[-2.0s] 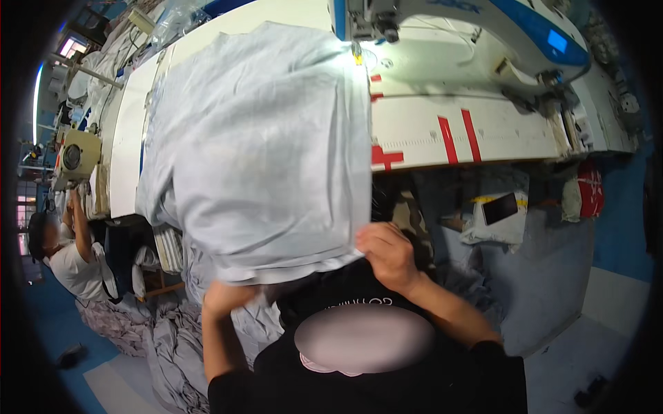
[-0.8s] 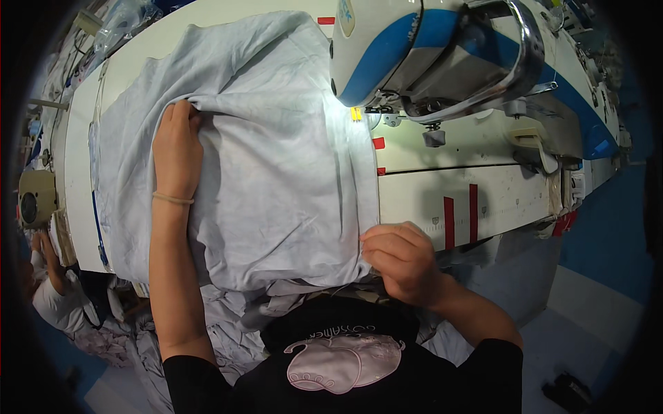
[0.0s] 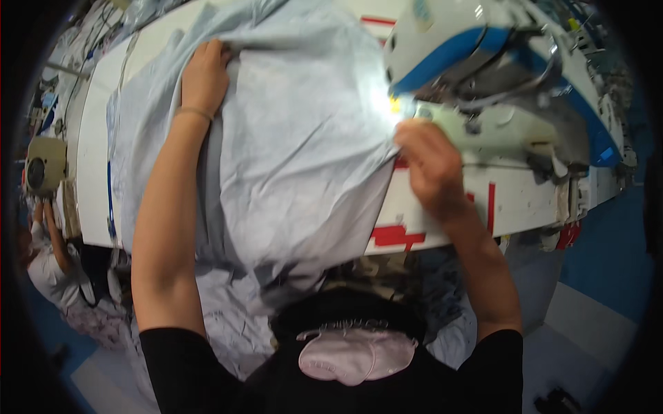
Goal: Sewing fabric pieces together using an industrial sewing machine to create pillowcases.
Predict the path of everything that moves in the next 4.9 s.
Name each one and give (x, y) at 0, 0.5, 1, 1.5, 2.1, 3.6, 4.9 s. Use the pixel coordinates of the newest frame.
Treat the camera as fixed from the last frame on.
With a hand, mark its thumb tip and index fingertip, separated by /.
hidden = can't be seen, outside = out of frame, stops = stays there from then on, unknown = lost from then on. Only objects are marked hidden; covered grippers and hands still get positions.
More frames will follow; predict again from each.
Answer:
light gray pillowcase fabric: (275, 140) (236, 189) (256, 194) (263, 191) (275, 225) (289, 149) (258, 163)
left hand: (225, 54)/(221, 49) (143, 194)/(147, 180) (154, 55)/(133, 44) (219, 213)/(225, 194) (354, 333)/(353, 330) (228, 126)/(223, 123) (204, 152)/(181, 130)
right hand: (410, 149)/(402, 144) (254, 277)/(258, 259) (335, 343)/(332, 320) (356, 257)/(350, 249) (368, 324)/(373, 326) (392, 288)/(390, 289) (368, 277)/(357, 269)

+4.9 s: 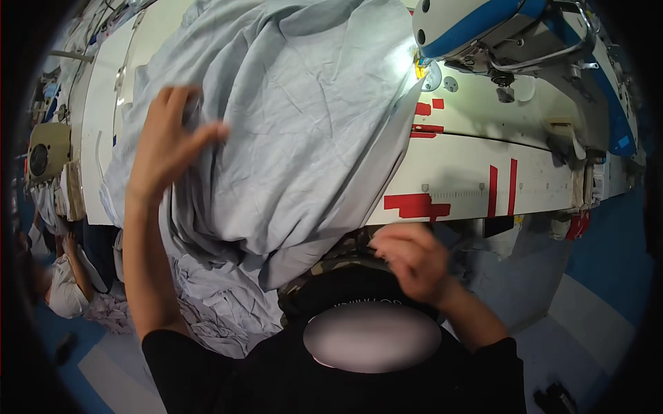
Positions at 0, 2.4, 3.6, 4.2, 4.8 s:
light gray pillowcase fabric: (275, 129) (300, 153) (309, 106) (272, 156) (263, 137)
left hand: (217, 118)/(192, 97) (248, 185)/(244, 182) (255, 8)/(252, 2) (196, 193)/(186, 178) (181, 55)/(171, 36)
right hand: (390, 251)/(379, 241) (404, 287)/(399, 287) (426, 157)/(417, 151) (338, 269)/(338, 232) (366, 306)/(361, 300)

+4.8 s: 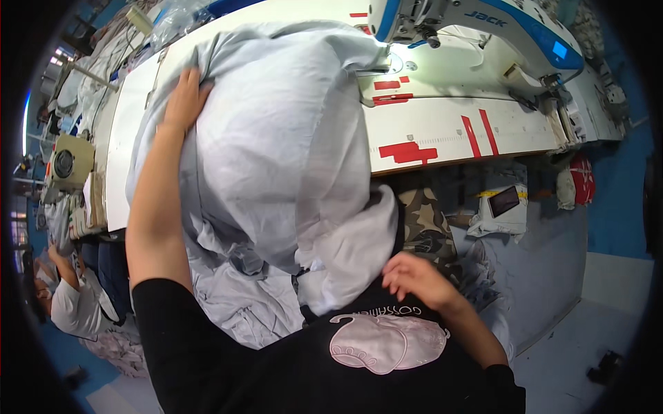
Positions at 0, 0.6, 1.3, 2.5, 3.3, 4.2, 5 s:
light gray pillowcase fabric: (275, 150) (280, 148) (293, 166) (320, 169) (320, 117) (308, 101) (294, 155)
left hand: (204, 80)/(195, 66) (225, 146)/(215, 123) (339, 235)/(363, 212) (346, 240)/(351, 220) (268, 105)/(267, 91) (264, 46)/(262, 45) (211, 154)/(210, 155)
right hand: (388, 278)/(382, 274) (340, 236)/(328, 232) (373, 236)/(369, 226) (426, 252)/(423, 252) (425, 218)/(420, 214) (408, 113)/(399, 110) (363, 220)/(354, 215)

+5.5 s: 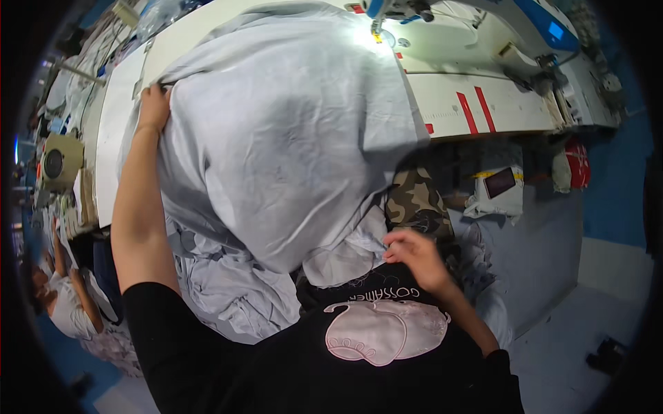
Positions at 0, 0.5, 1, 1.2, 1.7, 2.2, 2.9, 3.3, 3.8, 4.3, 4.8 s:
light gray pillowcase fabric: (285, 135) (295, 139) (298, 144) (299, 143) (307, 145) (314, 144) (327, 150) (328, 153) (320, 150) (310, 138) (309, 111)
left hand: (168, 89)/(157, 85) (248, 110)/(239, 82) (392, 251)/(398, 212) (382, 234)/(389, 218) (396, 242)/(407, 220) (393, 246)/(411, 236) (401, 236)/(417, 228) (400, 234)/(413, 229) (393, 221)/(400, 208) (292, 246)/(296, 223) (251, 135)/(243, 132)
right hand: (392, 241)/(386, 233) (403, 187)/(396, 176) (408, 216)/(399, 228) (409, 219)/(405, 235) (410, 225)/(400, 239) (408, 230)/(400, 247) (422, 235)/(417, 249) (431, 218)/(425, 212) (445, 223)/(441, 224) (436, 237)/(426, 233) (422, 233)/(425, 230)

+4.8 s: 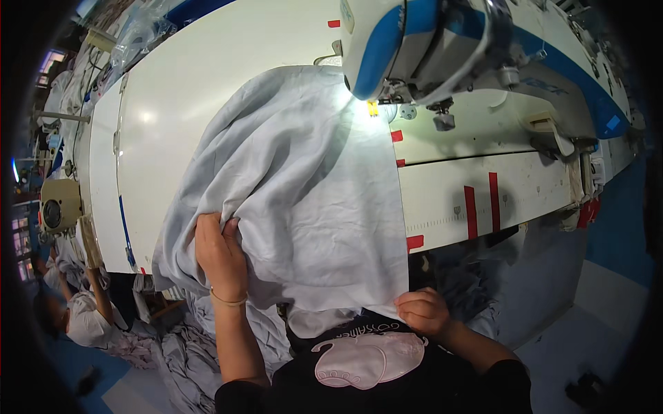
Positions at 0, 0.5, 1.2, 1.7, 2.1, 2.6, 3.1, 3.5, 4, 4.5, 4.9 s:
light gray pillowcase fabric: (290, 191) (291, 167) (274, 128) (275, 101) (254, 109) (257, 114) (254, 105) (257, 109) (249, 105) stops
left hand: (231, 220)/(223, 218) (224, 143)/(212, 146) (222, 63)/(211, 65) (213, 97)/(197, 68) (197, 90)/(197, 66) (367, 200)/(370, 149) (358, 184)/(368, 136) (341, 149)/(369, 126) (338, 162)/(368, 138) (337, 164)/(367, 135) (330, 170)/(360, 143)
right hand: (400, 316)/(403, 315) (413, 277)/(407, 279) (407, 188)/(403, 188) (415, 166)/(399, 163) (410, 162)/(395, 159) (404, 194)/(397, 160) (395, 172)/(389, 137) (399, 132)/(392, 114) (411, 142)/(390, 135) (436, 141)/(415, 124) (505, 124)/(498, 110)

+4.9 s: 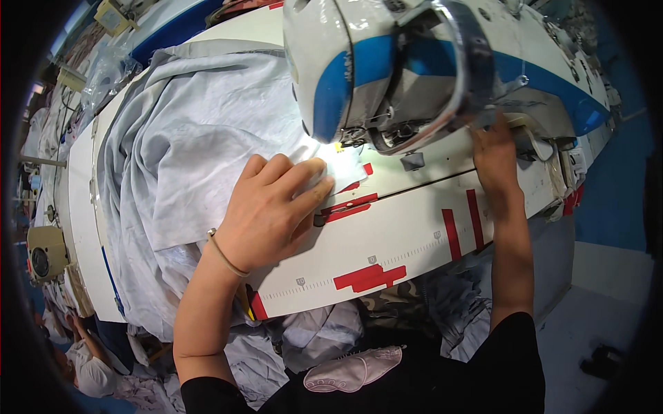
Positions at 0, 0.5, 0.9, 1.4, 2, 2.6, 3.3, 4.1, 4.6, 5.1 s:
light gray pillowcase fabric: (212, 150) (205, 165) (194, 160) (210, 156) (209, 157) (210, 156) (203, 153) (211, 155) (205, 156) (206, 152)
narrow white fabric strip: hidden (346, 196) (323, 159) (336, 159) (312, 162) (310, 165) (300, 163) (289, 162) (286, 160) (287, 156)
left hand: (302, 212)/(329, 182) (345, 213)/(332, 199) (276, 163)/(271, 149) (344, 231)/(337, 181) (348, 229)/(338, 174) (353, 228)/(345, 168) (346, 222)/(341, 173) (354, 228)/(345, 170) (351, 229)/(341, 167) (349, 227)/(340, 166)
right hand: (478, 135)/(469, 121) (358, 202)/(360, 185) (384, 164)/(382, 158) (373, 161)/(370, 152) (396, 154)/(389, 141) (366, 149)/(359, 141) (443, 113)/(448, 102) (453, 110)/(456, 107) (407, 142)/(411, 124) (415, 134)/(422, 102)

